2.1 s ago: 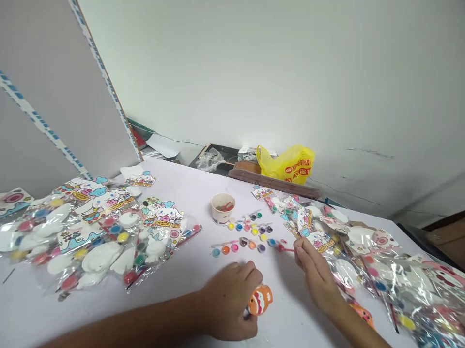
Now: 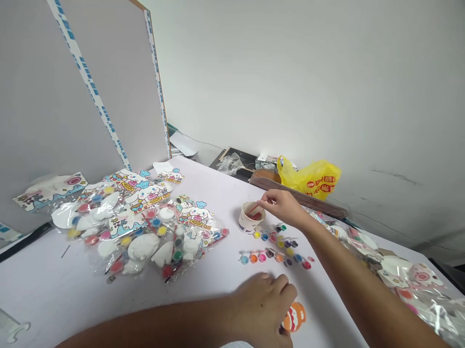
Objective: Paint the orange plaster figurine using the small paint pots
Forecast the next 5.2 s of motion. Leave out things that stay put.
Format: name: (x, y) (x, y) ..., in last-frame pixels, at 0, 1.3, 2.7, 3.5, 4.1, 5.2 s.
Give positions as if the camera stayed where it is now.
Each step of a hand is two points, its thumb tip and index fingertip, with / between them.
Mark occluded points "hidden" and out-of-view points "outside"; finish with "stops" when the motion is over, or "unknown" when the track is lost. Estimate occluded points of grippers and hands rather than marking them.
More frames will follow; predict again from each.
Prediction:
thin red paintbrush: (257, 206) (287, 190) (328, 266) (323, 272) (319, 273) (310, 244)
left hand: (288, 336)/(286, 307) (285, 335)/(286, 310) (276, 329)/(289, 309) stops
right hand: (258, 203)/(262, 209) (296, 182)/(295, 197) (341, 268)/(335, 278) (336, 268)/(333, 279) (332, 269)/(330, 279) (320, 242)/(322, 250)

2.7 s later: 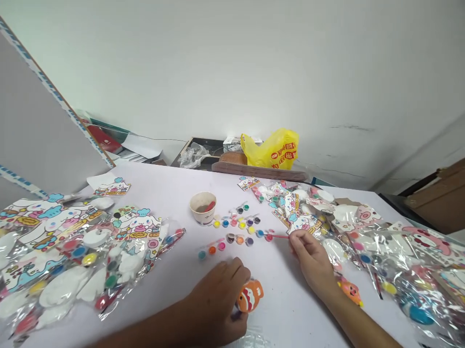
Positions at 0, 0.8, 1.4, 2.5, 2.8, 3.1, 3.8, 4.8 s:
thin red paintbrush: (282, 237) (279, 243) (277, 245) (262, 221) (263, 219) stops
right hand: (291, 236)/(290, 245) (289, 236)/(290, 246) (286, 238)/(288, 248) (271, 216)/(274, 224) (268, 217)/(269, 224) (263, 220)/(265, 226) (269, 218)/(271, 224) (268, 216)/(273, 225)

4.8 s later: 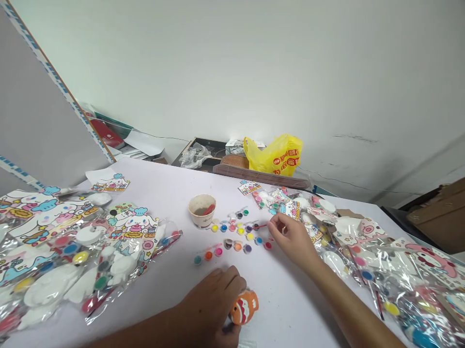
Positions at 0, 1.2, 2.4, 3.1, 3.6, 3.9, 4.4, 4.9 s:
thin red paintbrush: (265, 224) (267, 224) (270, 223) (271, 315) (265, 315) stops
left hand: (226, 327)/(242, 306) (225, 326)/(242, 305) (230, 329)/(242, 308) (231, 322)/(241, 301) (235, 320)/(240, 306) stops
right hand: (268, 223)/(273, 232) (271, 220)/(276, 230) (276, 217)/(281, 228) (296, 322)/(298, 342) (283, 321)/(286, 343) (282, 318)/(286, 340) stops

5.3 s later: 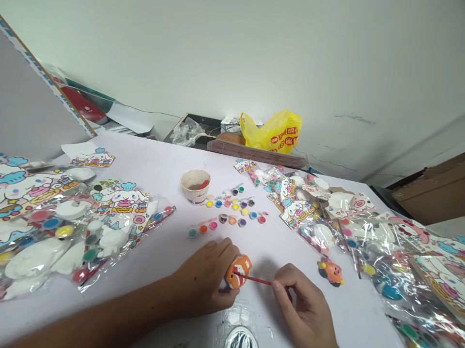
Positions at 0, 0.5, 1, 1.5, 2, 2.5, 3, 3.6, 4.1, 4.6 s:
thin red paintbrush: (256, 279) (257, 278) (257, 278) (255, 279) (256, 282) (260, 282) (272, 236) (260, 200) (260, 199) (282, 241)
right hand: (274, 284)/(278, 301) (277, 283)/(278, 296) (275, 283)/(275, 295) (273, 287)/(275, 299) (275, 287)/(279, 302) (279, 289)/(284, 306) (288, 241)/(289, 249) (262, 197)/(269, 208) (264, 195)/(272, 207) (304, 235)/(306, 256)

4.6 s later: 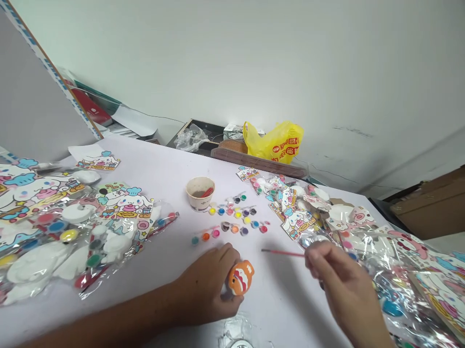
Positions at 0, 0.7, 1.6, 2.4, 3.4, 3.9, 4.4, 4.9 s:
orange plaster figurine: (240, 278) (238, 273) stops
thin red paintbrush: (286, 253) (258, 283) (256, 283) (258, 286) (257, 290) (259, 294) stops
left hand: (230, 294)/(235, 279) (230, 286)/(233, 275) (230, 286)/(233, 276) (230, 286)/(235, 273) (230, 283)/(236, 270) stops
right hand: (308, 248)/(310, 269) (276, 287)/(278, 308) (276, 285)/(278, 306) (275, 291)/(280, 310) (276, 301)/(284, 319) (277, 306)/(286, 323) stops

